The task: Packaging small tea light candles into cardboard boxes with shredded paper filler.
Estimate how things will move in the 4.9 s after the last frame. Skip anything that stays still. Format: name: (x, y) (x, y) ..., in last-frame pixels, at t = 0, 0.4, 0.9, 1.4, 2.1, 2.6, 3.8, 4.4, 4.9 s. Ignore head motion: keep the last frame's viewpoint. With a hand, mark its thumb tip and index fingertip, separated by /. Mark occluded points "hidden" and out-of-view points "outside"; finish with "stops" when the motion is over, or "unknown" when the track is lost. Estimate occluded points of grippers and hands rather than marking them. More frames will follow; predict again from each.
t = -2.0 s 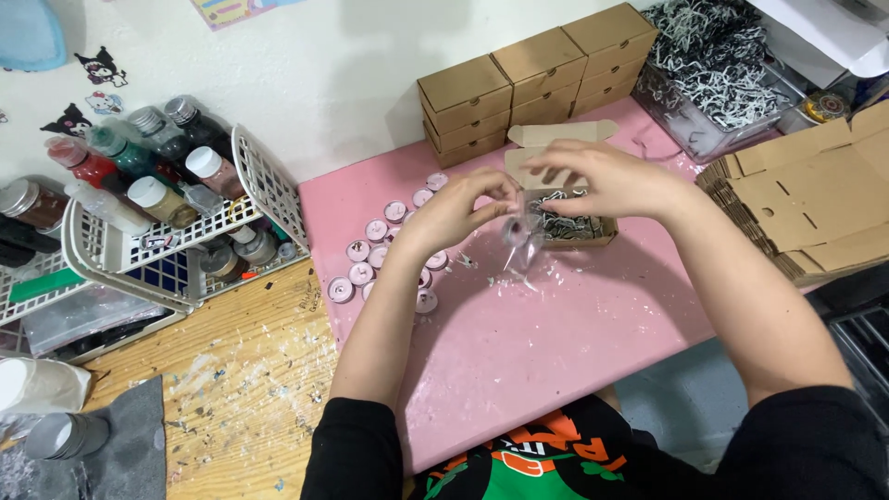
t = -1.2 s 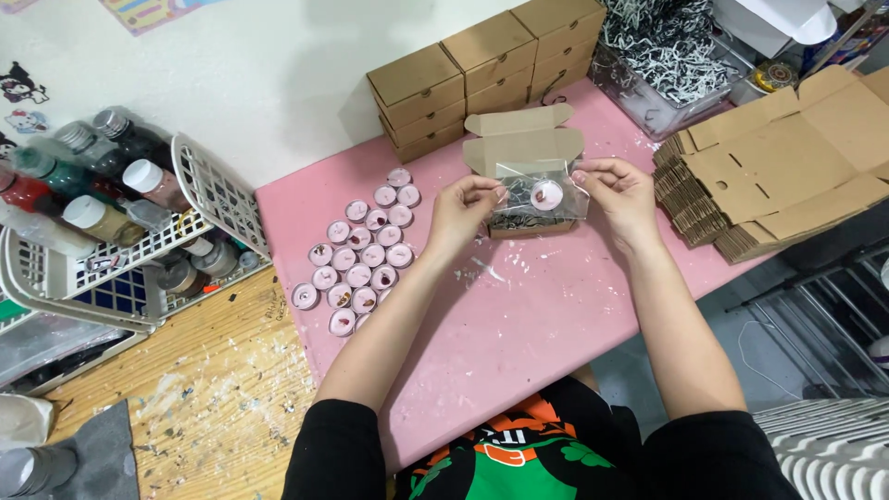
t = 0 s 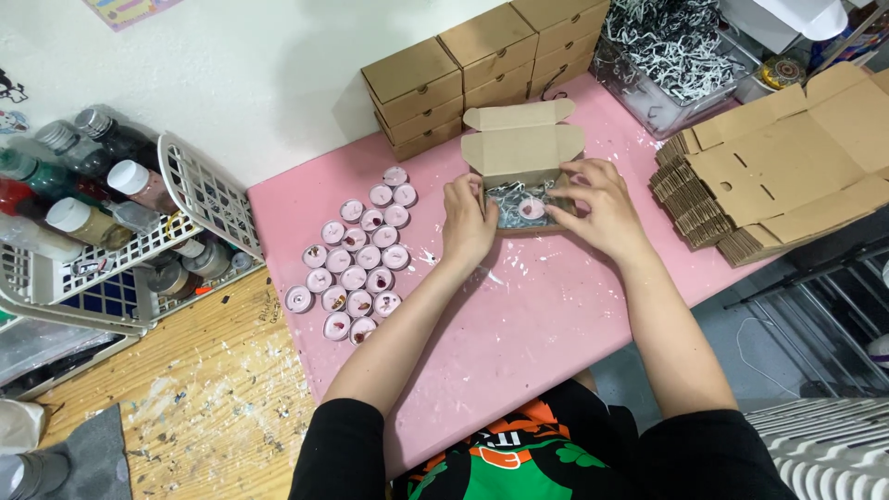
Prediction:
cardboard box with filler: (525, 206) (527, 199) (538, 201) (527, 193) (528, 193) (523, 179) (521, 193) (528, 202) (530, 199)
left hand: (494, 202)/(475, 178) (519, 239)/(473, 172) (526, 241)/(487, 174) (517, 224)/(473, 169) (520, 220)/(489, 171) (502, 203)/(471, 154) (498, 201)/(486, 175) (520, 236)/(504, 189) (519, 244)/(501, 185)
right hand: (549, 212)/(550, 197) (583, 175)/(591, 145) (572, 180)/(568, 164) (552, 221)/(560, 155) (553, 197)/(552, 172) (556, 182)/(569, 138) (550, 199)/(547, 174) (544, 222)/(541, 197) (539, 234)/(547, 164)

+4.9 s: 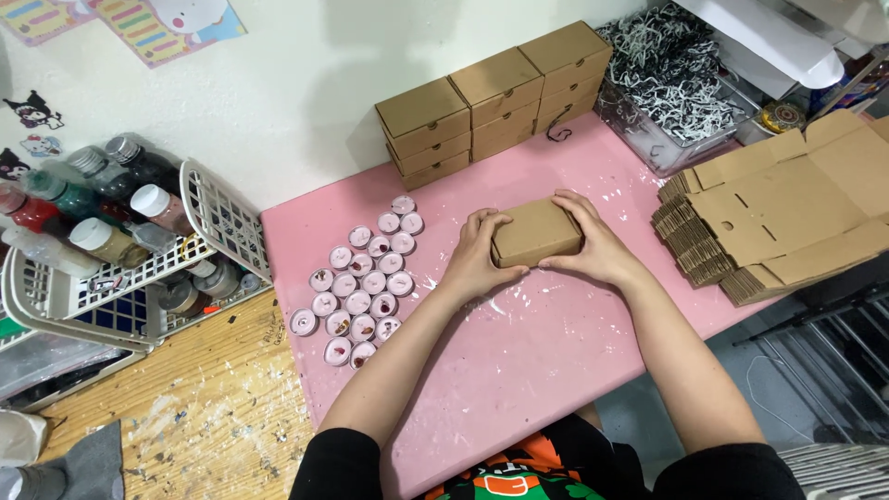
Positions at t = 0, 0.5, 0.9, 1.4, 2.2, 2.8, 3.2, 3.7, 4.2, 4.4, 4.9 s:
cardboard box with filler: (535, 233) (533, 234) (530, 228) (517, 125) (547, 34) (558, 45) stops
foldable cardboard box blank: (786, 201) (786, 201) (786, 201) (786, 201) (786, 201) (786, 201) (804, 195) (798, 203) (657, 180) (585, 193) (563, 212)
black paper strand: (558, 129) (558, 129) (558, 129) (570, 130) (671, 72) hidden hidden hidden hidden hidden hidden
left hand: (524, 276)/(508, 218) (531, 272)/(523, 218) (524, 265)/(514, 213) (506, 174)/(486, 108) (542, 70)/(536, 28) (582, 120)/(582, 89) (665, 249)/(681, 212) (674, 253)/(676, 218) (596, 208)/(580, 157) (554, 235)/(527, 176) (531, 281)/(523, 239)
right hand: (543, 267)/(552, 199) (540, 269)/(537, 214) (563, 182)/(560, 169) (566, 141)/(562, 136) (667, 96)/(660, 74) (624, 117)/(619, 99) (678, 217)/(697, 206) (704, 198)/(717, 200) (618, 244)/(621, 244) (551, 280)/(561, 275) (549, 269)/(547, 265)

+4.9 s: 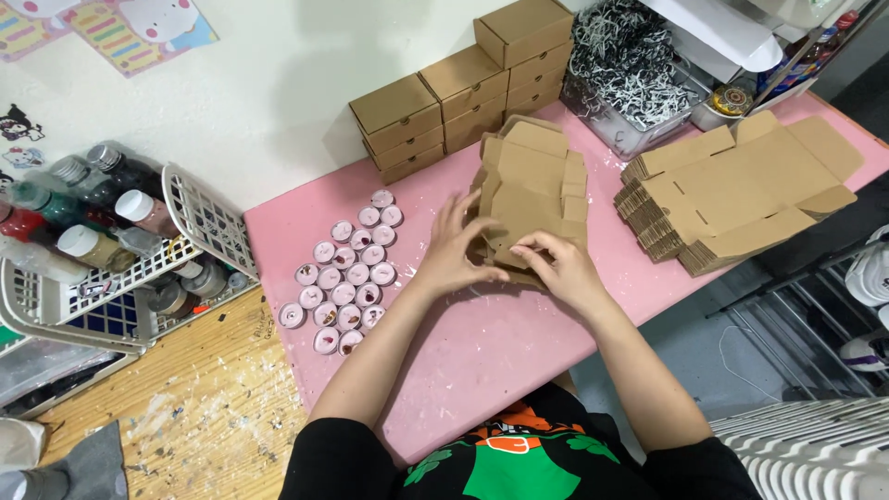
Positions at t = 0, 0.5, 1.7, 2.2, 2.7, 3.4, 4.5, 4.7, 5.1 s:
foldable cardboard box blank: (532, 194) (504, 198) (507, 201) (510, 222) (507, 226) (515, 238) (518, 218) (514, 222) (512, 213)
flat cardboard box blank: hidden (530, 264) (735, 171) stops
left hand: (505, 264)/(496, 223) (470, 219)/(462, 215) (473, 242)/(465, 235) (468, 231)/(442, 200) (496, 286)/(457, 197) (499, 311)/(489, 209) (496, 249)/(488, 224) (493, 253)/(486, 227) (493, 243)/(457, 206)
right hand: (521, 251)/(520, 247) (534, 307)/(520, 264) (597, 214)/(583, 197) (631, 199)/(639, 180) (546, 262)/(554, 186) (544, 245)/(553, 198) (535, 237)/(547, 204) (532, 244)/(544, 211) (535, 239)/(556, 195)

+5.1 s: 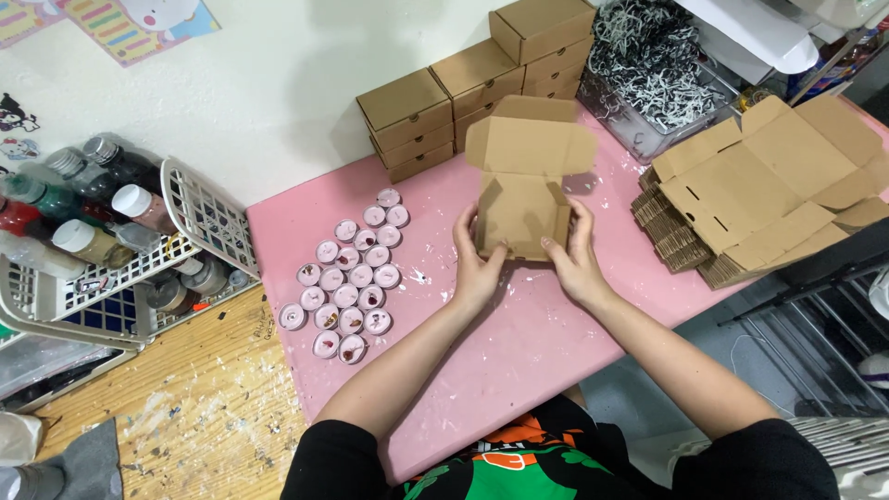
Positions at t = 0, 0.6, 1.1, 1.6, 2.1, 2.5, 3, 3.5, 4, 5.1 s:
bunch of black and white shredded paper: hidden hidden hidden (662, 97) (659, 79) (652, 64) (589, 58) (515, 196) (502, 226) (516, 221)
left hand: (502, 245)/(467, 207) (533, 189)/(524, 148) (602, 140)/(604, 124) (645, 120)/(649, 68) (648, 91)/(633, 64) (639, 68)/(648, 47) (572, 54)/(582, 45) (506, 189)/(515, 172) (490, 235)/(487, 208) (530, 247)/(509, 255)
right hand: (546, 242)/(568, 198) (637, 98)/(639, 63) (698, 78)/(694, 78) (665, 97)/(662, 79) (669, 109)/(678, 84) (652, 118)/(655, 111) (701, 90)/(704, 78) (637, 113)/(647, 73) (513, 218)/(508, 208) (634, 129)/(640, 123)

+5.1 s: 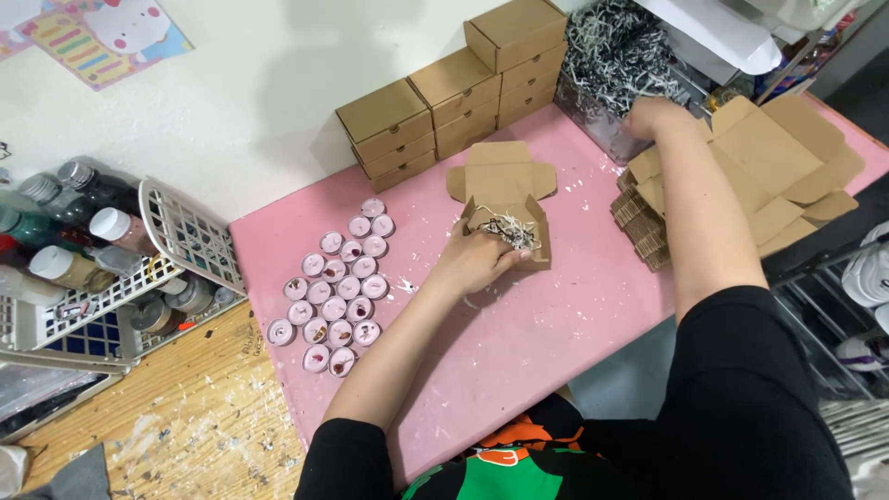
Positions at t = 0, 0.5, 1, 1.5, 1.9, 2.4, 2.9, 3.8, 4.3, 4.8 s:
bunch of black and white shredded paper: (510, 231) (511, 234) (508, 234) (511, 237) (519, 247) (489, 265) stops
small clear plastic bag: hidden hidden hidden (625, 111) (645, 76) (501, 167) (472, 251) (464, 259) (471, 277) (478, 270)
left hand: (525, 256)/(505, 264) (524, 254)/(509, 259) (525, 255)/(508, 259) (522, 254)/(511, 241) (517, 245)/(507, 215) (470, 192)/(425, 134) (460, 230)/(442, 209) (465, 234)/(457, 224) (470, 242)/(467, 232) (468, 241)/(470, 234)
right hand: (625, 131)/(631, 124) (608, 130)/(622, 120) (607, 134)/(628, 117) (628, 130)/(640, 87) (666, 87)/(668, 77) (524, 173)/(527, 179) (482, 235)/(480, 233) (479, 241)/(471, 212) (488, 247)/(491, 239) (491, 231)/(487, 226)

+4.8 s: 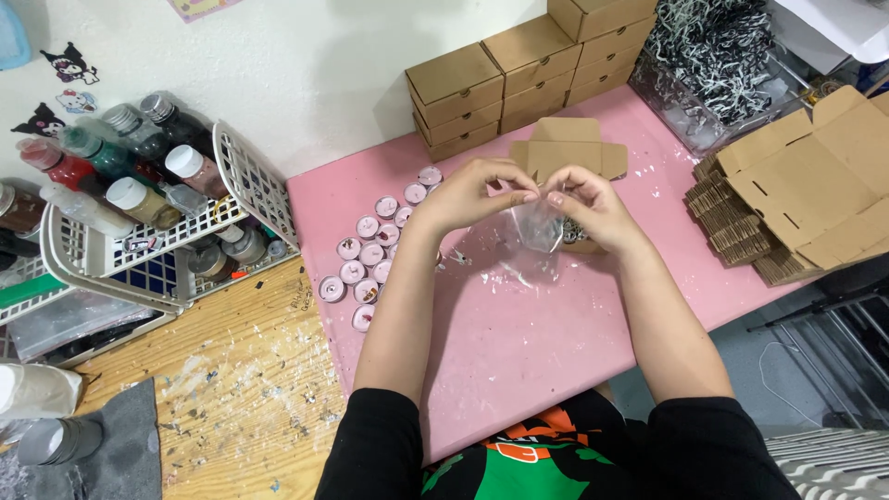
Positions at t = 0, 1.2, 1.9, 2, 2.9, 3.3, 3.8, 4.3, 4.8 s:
small clear plastic bag: (535, 236) (494, 167) (444, 138) (450, 138) (529, 204) (535, 194) (575, 154) (569, 202) (567, 212)
pink tea light candle: hidden hidden (449, 256) (447, 241) (501, 223) (532, 213) (594, 170) (585, 206) (576, 217)
left hand: (533, 202)/(534, 196) (470, 144)/(467, 145) (433, 143)/(424, 140) (437, 149)/(428, 145) (516, 201)/(514, 191) (523, 184)/(523, 174) (539, 159)/(532, 150) (525, 202)/(527, 185) (550, 249)/(528, 172)
right hand: (551, 199)/(547, 193) (513, 223)/(507, 224) (435, 269)/(434, 235) (447, 264)/(451, 230) (545, 177)/(506, 153) (557, 178)/(534, 145) (608, 176)/(602, 166) (599, 202)/(606, 178) (606, 202)/(629, 171)

